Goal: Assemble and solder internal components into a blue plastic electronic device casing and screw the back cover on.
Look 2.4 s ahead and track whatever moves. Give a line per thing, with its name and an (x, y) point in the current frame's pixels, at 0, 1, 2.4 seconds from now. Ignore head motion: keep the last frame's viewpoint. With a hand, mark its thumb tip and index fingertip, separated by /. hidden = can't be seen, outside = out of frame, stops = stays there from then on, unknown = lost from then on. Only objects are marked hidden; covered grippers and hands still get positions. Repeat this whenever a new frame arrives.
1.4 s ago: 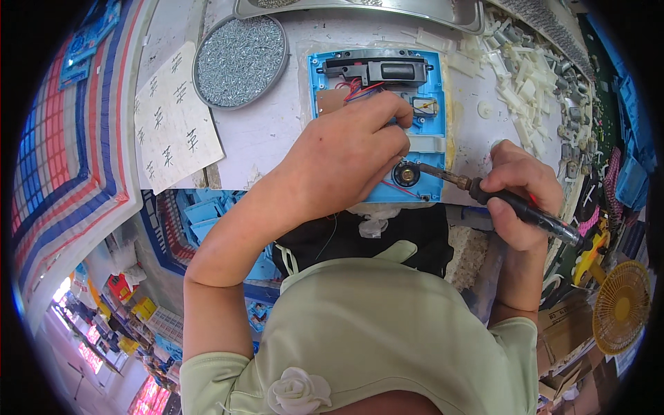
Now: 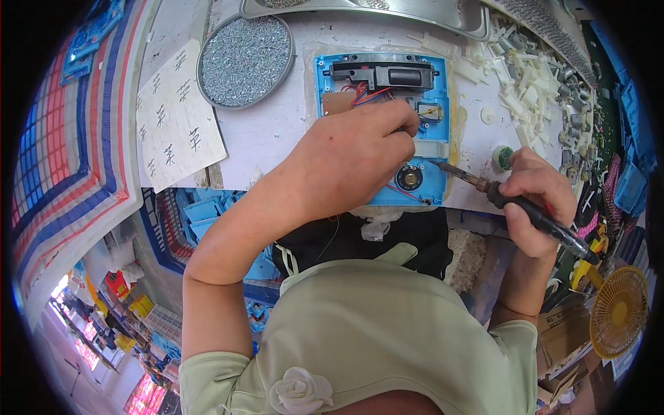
black-handled soldering iron: (516, 203) (506, 206) (537, 222)
left hand: (395, 163)/(402, 154) (395, 170)/(401, 161) (373, 159)/(394, 140)
right hand: (505, 212)/(508, 186) (490, 212)/(491, 190) (537, 236)/(541, 207)

